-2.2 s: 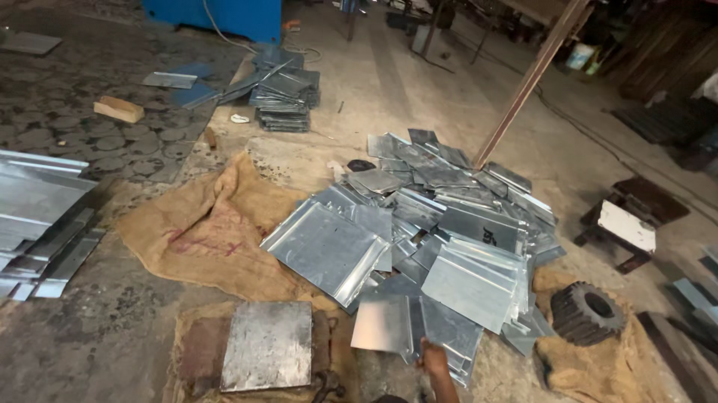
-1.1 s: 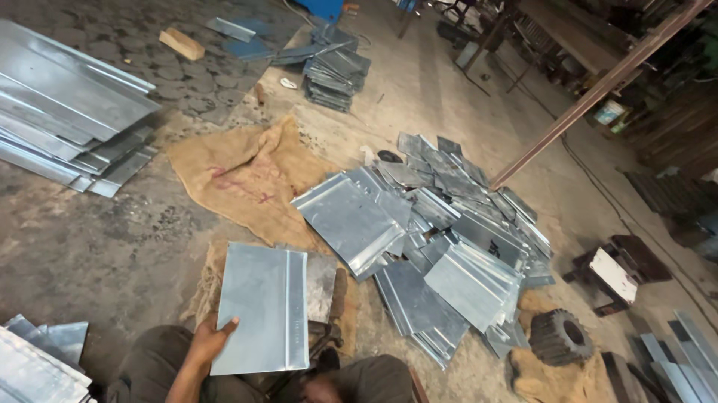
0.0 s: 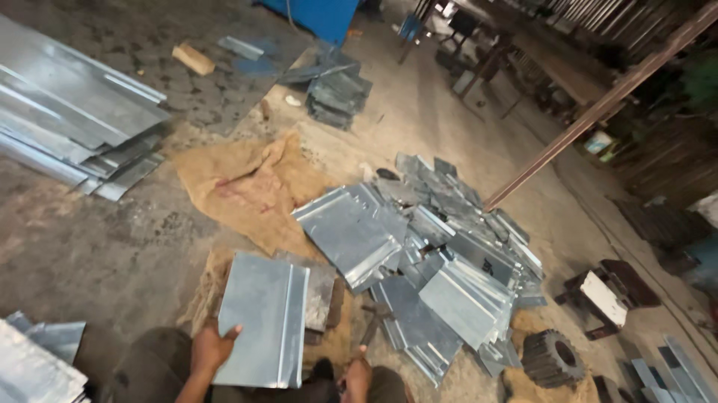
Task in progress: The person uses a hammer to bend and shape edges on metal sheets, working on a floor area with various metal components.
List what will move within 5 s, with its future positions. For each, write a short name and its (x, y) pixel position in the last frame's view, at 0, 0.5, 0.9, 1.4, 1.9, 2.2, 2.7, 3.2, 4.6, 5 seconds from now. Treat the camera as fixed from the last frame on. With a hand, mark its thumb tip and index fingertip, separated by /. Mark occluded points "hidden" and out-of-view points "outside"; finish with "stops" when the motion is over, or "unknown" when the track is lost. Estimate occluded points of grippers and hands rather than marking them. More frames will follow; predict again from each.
dark-handled hammer: (369, 335) (355, 317) (521, 329) (348, 297) (475, 338) (330, 313) (474, 357) (395, 291) (330, 301) (432, 291)
left hand: (241, 323)/(221, 317) (242, 319)/(222, 318) (233, 326)/(217, 325) (232, 326)/(213, 328) (239, 329)/(215, 327) (242, 334)/(216, 331) (243, 332)/(214, 337) (241, 329)/(213, 332) (242, 331)/(215, 330) (242, 325)/(217, 323)
right hand: (363, 342)/(349, 358) (357, 331)/(341, 344) (455, 314)/(441, 293) (348, 314)/(338, 328) (410, 324)/(405, 299) (326, 324)/(326, 331) (430, 345)/(417, 302) (387, 311)/(374, 315) (328, 310)/(327, 318) (393, 296)/(387, 284)

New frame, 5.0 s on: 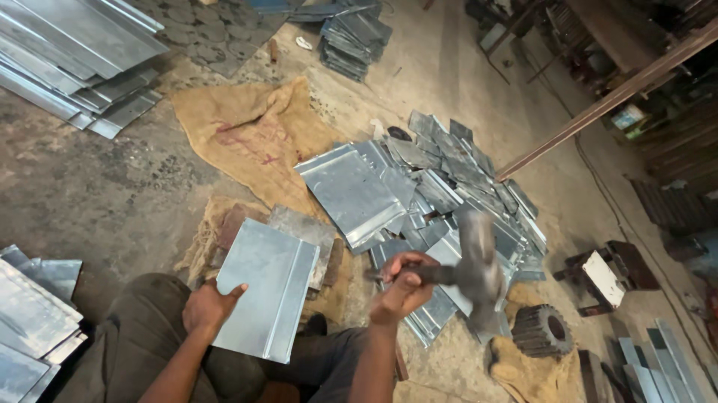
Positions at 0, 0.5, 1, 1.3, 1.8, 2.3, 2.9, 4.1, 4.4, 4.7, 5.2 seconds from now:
galvanized metal sheet with folded edge: (265, 290) (261, 294) (263, 289) (262, 284) (262, 280) (263, 272) (265, 263) (266, 255) (270, 250) (277, 237) (277, 232)
dark-handled hammer: (443, 275) (366, 266) (336, 274) (392, 276) (334, 273) (516, 336) (393, 269) (381, 313) (357, 285) (479, 363) (353, 274)
left hand: (247, 287)/(221, 282) (245, 290)/(216, 289) (245, 288)/(217, 290) (245, 287)/(217, 288) (243, 285)/(218, 285) (245, 277)/(220, 275) (248, 268)/(224, 267) (250, 262)/(226, 253) (253, 256)/(225, 242) (261, 238)/(240, 230) (261, 232)/(235, 223)
right hand: (409, 279)/(403, 265) (364, 289)/(350, 293) (335, 293)/(340, 293) (382, 300)/(370, 295) (325, 293)/(333, 290) (474, 330)/(459, 305) (382, 294)/(368, 293) (343, 312)/(347, 310) (352, 308)/(343, 314) (466, 387)/(453, 331) (359, 300)/(344, 297)

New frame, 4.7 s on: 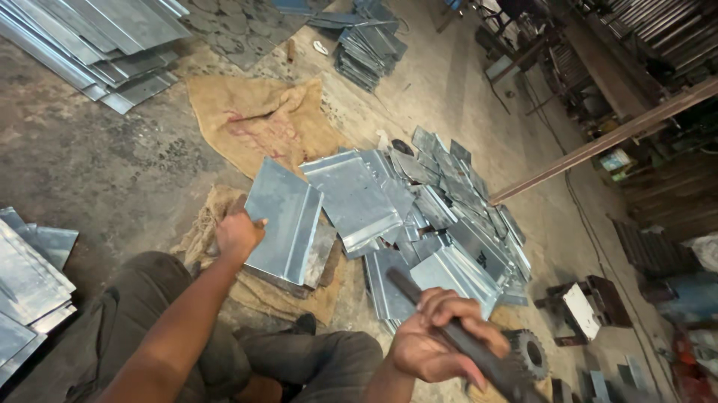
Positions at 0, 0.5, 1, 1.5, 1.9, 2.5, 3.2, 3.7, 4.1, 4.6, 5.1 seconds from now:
galvanized metal sheet with folded edge: (280, 222) (281, 217) (286, 216) (284, 211) (281, 206) (281, 205) (274, 206) (276, 201) (271, 208) (278, 213) (276, 218)
dark-handled hammer: (482, 356) (355, 265) (351, 285) (495, 331) (328, 285) (380, 306) (402, 322) (412, 282) (322, 275) (350, 300) (419, 319)
left hand: (265, 221)/(244, 211) (265, 216)/(240, 204) (269, 215)/(248, 205) (268, 212)/(244, 202) (264, 209)/(240, 202) (267, 207)/(244, 204) (257, 210)/(236, 216) (258, 207)/(236, 210) (255, 214)/(232, 215) (259, 217)/(238, 196) (258, 221)/(236, 199)
right hand: (469, 377)/(459, 324) (359, 290)/(343, 286) (340, 288)/(335, 292) (454, 329)/(435, 303) (332, 295)/(325, 302) (357, 304)/(364, 298) (379, 321)/(366, 303) (384, 299)/(372, 291) (322, 291)/(318, 301) (333, 303)/(328, 301) (388, 329)/(376, 313)

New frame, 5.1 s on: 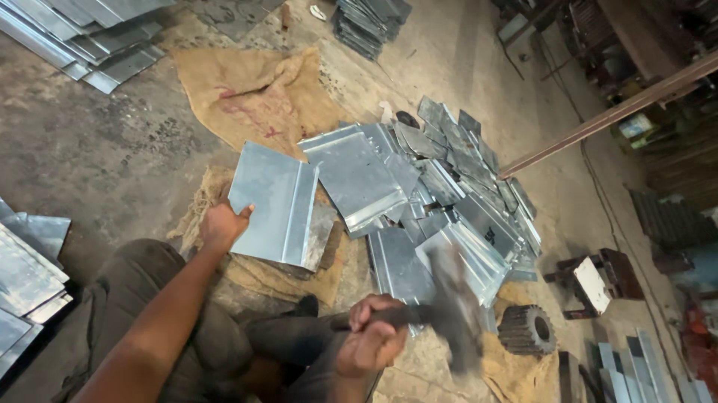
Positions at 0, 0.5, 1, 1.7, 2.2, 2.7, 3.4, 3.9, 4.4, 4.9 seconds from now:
galvanized metal sheet with folded edge: (271, 204) (271, 204) (267, 213) (271, 214) (270, 218) (270, 218) (268, 218) (273, 224) (270, 230) (268, 234)
dark-handled hammer: (415, 315) (356, 265) (320, 274) (330, 280) (449, 336) (400, 277) (352, 260) (341, 264) (475, 315) (405, 262)
left hand: (253, 207)/(229, 184) (252, 208)/(226, 195) (247, 217)/(220, 190) (252, 216)/(230, 178) (250, 220)/(226, 180) (252, 222)/(224, 210) (249, 223)/(222, 210) (253, 226)/(224, 223) (250, 230)/(223, 227) (249, 236)/(223, 230)
right hand: (382, 325)/(371, 307) (347, 289)/(339, 289) (320, 290)/(318, 294) (321, 289)/(314, 295) (420, 335)/(413, 308) (381, 298)/(368, 294) (356, 291)/(337, 282) (341, 274)/(338, 275) (440, 311)/(445, 280) (398, 275)/(386, 273)

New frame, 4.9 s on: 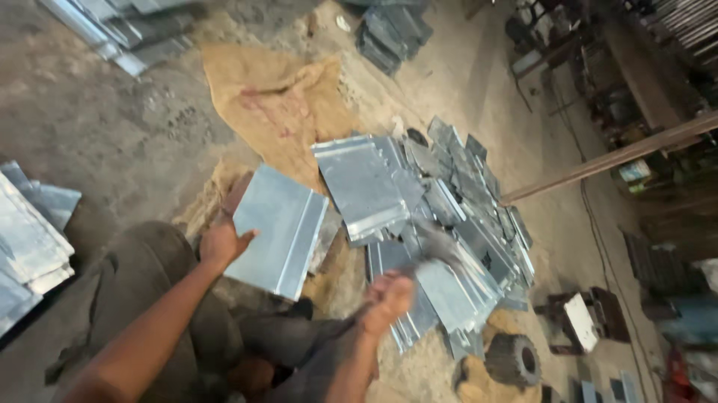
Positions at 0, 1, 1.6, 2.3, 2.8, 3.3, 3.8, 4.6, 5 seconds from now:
galvanized metal sheet with folded edge: (276, 232) (269, 240) (268, 244) (263, 249) (266, 251) (266, 252) (267, 257) (263, 258) (263, 265)
dark-handled hammer: (411, 269) (475, 324) (411, 271) (366, 256) (354, 274) (431, 277) (348, 255) (395, 234) (338, 245)
left hand: (258, 233)/(233, 225) (248, 240)/(224, 235) (247, 241)/(220, 237) (248, 242)/(215, 240) (249, 245)/(217, 245) (251, 248)/(219, 247) (250, 249)/(219, 247) (247, 258)/(214, 255) (248, 260)/(217, 253)
right hand: (403, 281)/(391, 278) (440, 324)/(443, 285) (400, 280)/(387, 273) (362, 273)/(348, 277) (348, 282)/(347, 274) (408, 288)/(395, 271) (349, 265)/(333, 274) (368, 260)/(398, 245) (335, 258)/(351, 240)

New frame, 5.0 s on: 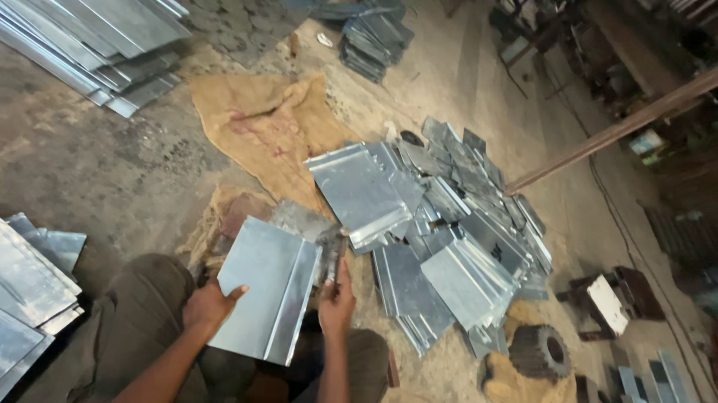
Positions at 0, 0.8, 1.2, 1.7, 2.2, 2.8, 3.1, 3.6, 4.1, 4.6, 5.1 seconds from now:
galvanized metal sheet with folded edge: (264, 290) (266, 287) (267, 283) (268, 282) (267, 275) (272, 270) (268, 258) (269, 261) (272, 256) (270, 254) (272, 250)
dark-handled hammer: (333, 263) (373, 258) (347, 268) (340, 272) (330, 278) (387, 283) (331, 266) (374, 270) (367, 268) (355, 275) (324, 278)
left hand: (248, 285)/(219, 282) (249, 283)/(219, 284) (251, 280)/(220, 280) (250, 277)/(223, 273) (249, 272)/(217, 271) (248, 287)/(224, 276) (247, 279)/(222, 269) (248, 279)/(223, 271) (250, 277)/(226, 268) (250, 273)/(226, 262) (254, 268)/(224, 263)
right hand: (331, 276)/(346, 257) (351, 287)/(372, 272) (339, 291)/(354, 274) (336, 293)/(348, 277) (327, 299)/(336, 285) (366, 312)/(389, 294) (331, 287)/(346, 271) (350, 298)/(372, 283) (349, 304)/(367, 285) (340, 307)/(358, 290) (320, 301)/(328, 288)

